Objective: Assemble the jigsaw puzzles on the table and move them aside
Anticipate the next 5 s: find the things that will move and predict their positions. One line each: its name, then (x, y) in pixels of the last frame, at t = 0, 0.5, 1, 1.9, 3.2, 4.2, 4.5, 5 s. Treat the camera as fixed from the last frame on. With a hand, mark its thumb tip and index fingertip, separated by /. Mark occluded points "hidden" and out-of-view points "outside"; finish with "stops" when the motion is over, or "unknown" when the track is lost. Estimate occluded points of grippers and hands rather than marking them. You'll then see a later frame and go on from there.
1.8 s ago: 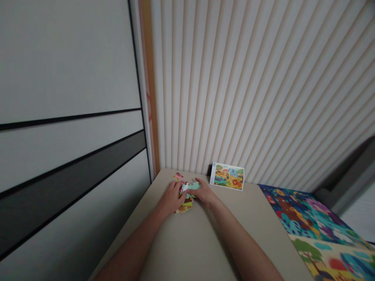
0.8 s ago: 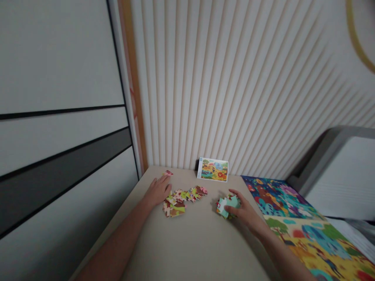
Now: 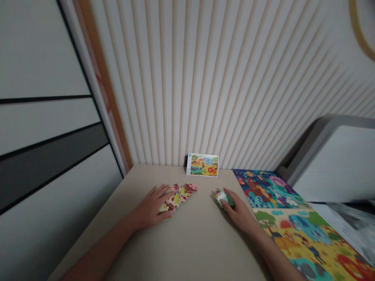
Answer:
stack of jigsaw pieces: (223, 198) (219, 191) (208, 200) stops
mint and white jigsaw piece: hidden hidden hidden hidden (214, 192) (187, 209) (186, 208) (184, 205)
left hand: (171, 212)/(177, 193) (177, 211)/(182, 195) (176, 210)/(181, 195) (175, 209)/(180, 194) (173, 206)/(180, 197) (188, 211)/(186, 204) unknown
right hand: (224, 199)/(223, 188) (222, 196)/(222, 185) (295, 267)/(291, 241) (211, 190)/(214, 184) (217, 194)/(216, 188) (216, 197)/(216, 190) (218, 192)/(219, 192) (209, 200)/(211, 201)

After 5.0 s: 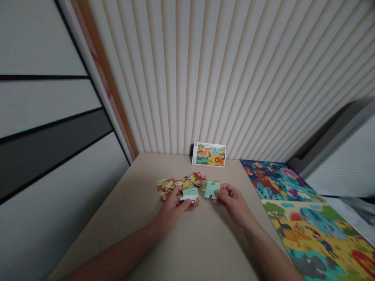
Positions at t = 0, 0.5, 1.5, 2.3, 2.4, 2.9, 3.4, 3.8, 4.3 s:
mint and white jigsaw piece: (190, 194) (190, 193) (193, 203) hidden hidden hidden hidden hidden hidden
mint green jigsaw piece: (212, 190) (202, 197) (200, 213) (215, 237) (215, 237) hidden hidden hidden hidden
mint jigsaw piece with cloud: hidden hidden hidden (222, 185) (224, 185) (217, 237) stops
mint jigsaw piece with red corner: hidden hidden hidden hidden hidden (214, 195) (215, 190) (206, 190) (212, 194)
red barn jigsaw piece with teal back: hidden hidden hidden hidden hidden hidden (208, 198) (202, 196) (196, 194)
left hand: (194, 198)/(191, 190) (194, 200)/(193, 190) (197, 207)/(196, 205) (201, 233)/(205, 231) (201, 237)/(209, 232) (199, 223)/(204, 224) (197, 221)/(204, 217) (196, 216)/(198, 195) (192, 210)/(200, 201)
right hand: (216, 191)/(218, 192) (204, 200)/(206, 198) (216, 192)/(215, 189) (224, 191)/(225, 188) (226, 187)/(226, 187) (218, 197)/(218, 193) (219, 190)/(223, 189) (212, 196)/(214, 192) (220, 194)/(214, 188)

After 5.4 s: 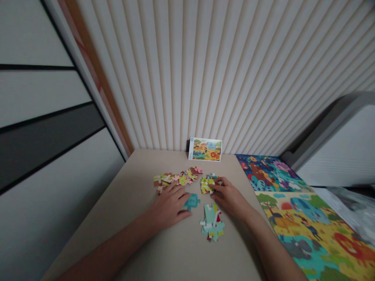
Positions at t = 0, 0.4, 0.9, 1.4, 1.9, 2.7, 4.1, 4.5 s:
red barn jigsaw piece with teal back: (192, 202) (193, 202) (187, 196) (188, 203) hidden hidden hidden hidden
lime green jigsaw piece with teal back: (207, 183) (213, 178) (203, 187) (193, 192) (188, 191) hidden hidden hidden
left hand: (190, 212)/(191, 199) (190, 205)/(189, 203) (185, 185)/(184, 193) (189, 191)/(189, 192) (189, 193)/(187, 182) (191, 198)/(189, 183) (191, 197)/(191, 186) (191, 195)/(193, 190)
right hand: (214, 194)/(207, 186) (220, 176)/(216, 182) (210, 187)/(205, 185) (202, 197)/(198, 194) (212, 189)/(212, 181) (212, 187)/(212, 179) (219, 180)/(217, 178) (217, 180)/(213, 175)

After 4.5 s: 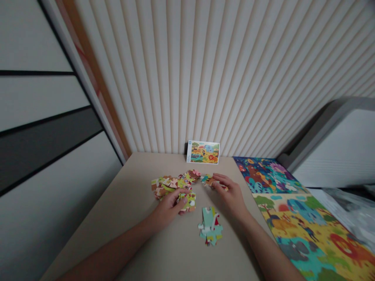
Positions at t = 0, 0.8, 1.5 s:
blue and orange jigsaw piece: (206, 180) (185, 206) (185, 207)
pale mint jigsaw piece: hidden (218, 183) (208, 222)
left hand: (189, 198)/(191, 193) (181, 200)/(187, 199) (185, 199)/(187, 201)
right hand: (214, 183)/(211, 178) (221, 184)/(218, 186) (218, 183)/(219, 184)

